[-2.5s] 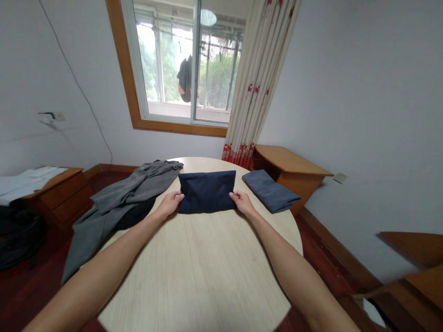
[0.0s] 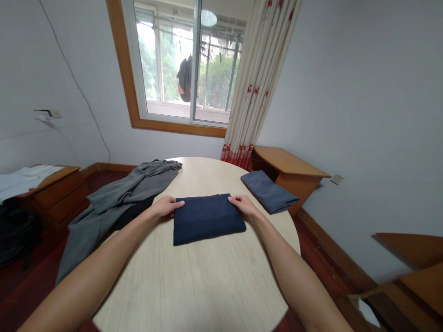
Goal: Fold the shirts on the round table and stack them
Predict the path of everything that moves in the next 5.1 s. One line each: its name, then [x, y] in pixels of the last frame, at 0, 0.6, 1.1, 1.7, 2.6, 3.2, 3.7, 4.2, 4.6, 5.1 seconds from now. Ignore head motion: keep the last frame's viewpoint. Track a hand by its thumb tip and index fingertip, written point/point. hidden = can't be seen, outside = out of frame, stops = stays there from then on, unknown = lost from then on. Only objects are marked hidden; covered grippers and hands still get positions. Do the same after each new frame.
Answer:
folded navy shirt: [207, 218] [205, 212] [204, 211] [205, 212] [203, 226] [204, 228] [209, 238] [212, 222] [245, 206] [262, 190]
left hand: [189, 203]/[176, 209] [184, 195]/[177, 196] [186, 196]/[186, 190] [199, 209]/[195, 197] [206, 217]/[207, 205] [192, 206]/[187, 212] [191, 207]/[176, 220] [198, 204]/[202, 204] [232, 193]/[230, 188] [244, 181]/[240, 187]
right hand: [227, 198]/[231, 204] [224, 199]/[226, 187] [220, 198]/[219, 189] [213, 201]/[215, 192] [208, 206]/[206, 198] [232, 197]/[240, 213] [214, 212]/[221, 204] [224, 196]/[232, 189] [254, 180]/[257, 174] [256, 181]/[260, 174]

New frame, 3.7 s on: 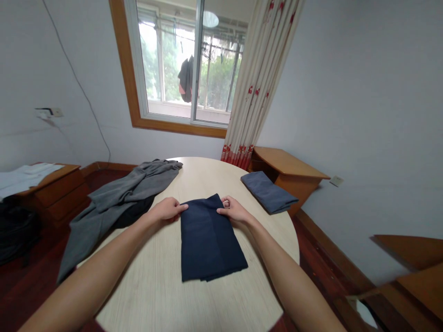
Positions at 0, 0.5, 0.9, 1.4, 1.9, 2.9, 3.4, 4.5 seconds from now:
folded navy shirt: [210, 237] [213, 221] [248, 204] [263, 190] [271, 191] stops
gray printed T-shirt: [123, 194] [123, 194] [123, 194] [123, 194] [123, 194] [119, 197] [144, 200] [166, 198]
left hand: [191, 206]/[177, 219] [199, 203]/[202, 203] [232, 192]/[230, 188] [245, 181]/[240, 187] [164, 183]/[163, 185] [151, 181]/[151, 182] [212, 221]/[218, 219] [186, 206]/[185, 206]
right hand: [215, 211]/[221, 203] [225, 195]/[232, 189] [254, 180]/[257, 174] [256, 181]/[260, 174] [210, 205]/[212, 199] [214, 209]/[214, 202] [206, 213]/[201, 206] [202, 213]/[203, 193]

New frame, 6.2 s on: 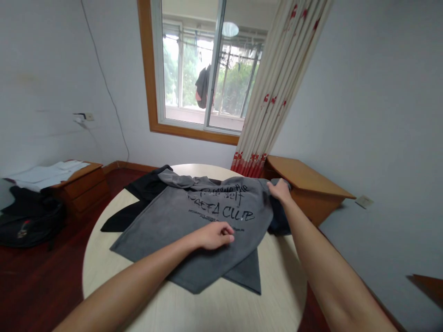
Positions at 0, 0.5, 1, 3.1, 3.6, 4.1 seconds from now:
gray printed T-shirt: [206, 217] [212, 216] [206, 219] [213, 241] stops
black shirt: [137, 197] [137, 197] [137, 197] [150, 189] [146, 191] [142, 194]
left hand: [235, 238]/[234, 236] [189, 232]/[188, 233] [141, 262]/[156, 237] [146, 166]/[144, 164] unknown
right hand: [268, 180]/[271, 177] [239, 275]/[243, 272] [268, 260]/[271, 267] [217, 227]/[214, 224] stops

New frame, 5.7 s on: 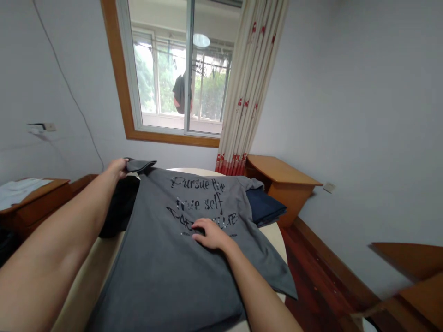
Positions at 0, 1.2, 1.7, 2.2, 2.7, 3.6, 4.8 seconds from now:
gray printed T-shirt: [194, 232] [192, 239] [188, 250] [188, 261] stops
left hand: [132, 154]/[135, 157] [106, 275]/[114, 279] outside/[86, 319] [172, 261]/[175, 247] [169, 229]/[166, 218] [158, 226]/[155, 217] [181, 219]/[173, 206]
right hand: [192, 238]/[188, 229] [245, 309]/[242, 284] [267, 331]/outside [194, 248]/[194, 239] [204, 225]/[206, 216] [240, 226]/[238, 220] [206, 212]/[212, 204]

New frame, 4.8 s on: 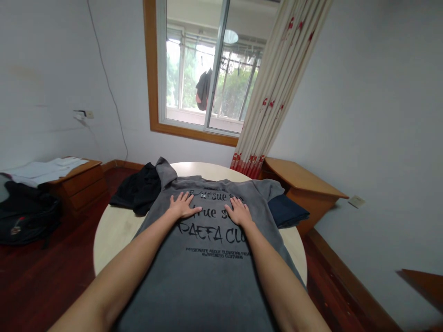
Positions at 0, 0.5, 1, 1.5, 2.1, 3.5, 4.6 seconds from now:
left hand: [202, 208]/[194, 196] [201, 204]/[196, 194] [216, 222]/[213, 210] [208, 217]/[203, 205] [204, 211]/[203, 205] [215, 224]/[217, 215] [198, 196]/[194, 194]
right hand: [225, 206]/[230, 199] [230, 208]/[232, 200] [224, 214]/[224, 205] [215, 207]/[218, 213] [233, 198]/[237, 207] [223, 209]/[222, 210] [222, 188]/[223, 190]

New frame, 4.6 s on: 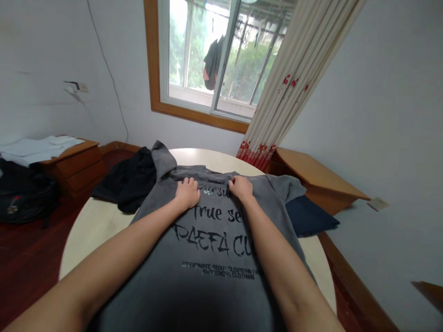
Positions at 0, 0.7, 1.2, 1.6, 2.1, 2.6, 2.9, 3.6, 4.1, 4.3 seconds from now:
gray printed T-shirt: [211, 249] [207, 237] [208, 236] [207, 239] stops
left hand: [200, 190]/[196, 186] [199, 168]/[198, 164] [196, 158]/[198, 156] [202, 170]/[201, 161] [209, 172]/[206, 166] [209, 171]/[206, 168] [213, 174]/[211, 170] [209, 172]/[202, 165] [207, 189]/[202, 181] [187, 174]/[185, 168]
right hand: [229, 182]/[230, 184] [236, 180]/[236, 176] [241, 171]/[241, 168] [230, 176]/[233, 170] [225, 175]/[230, 172] [229, 174]/[227, 172] [228, 172]/[227, 169] [233, 179]/[238, 175] [224, 190]/[229, 184] [235, 193]/[239, 188]

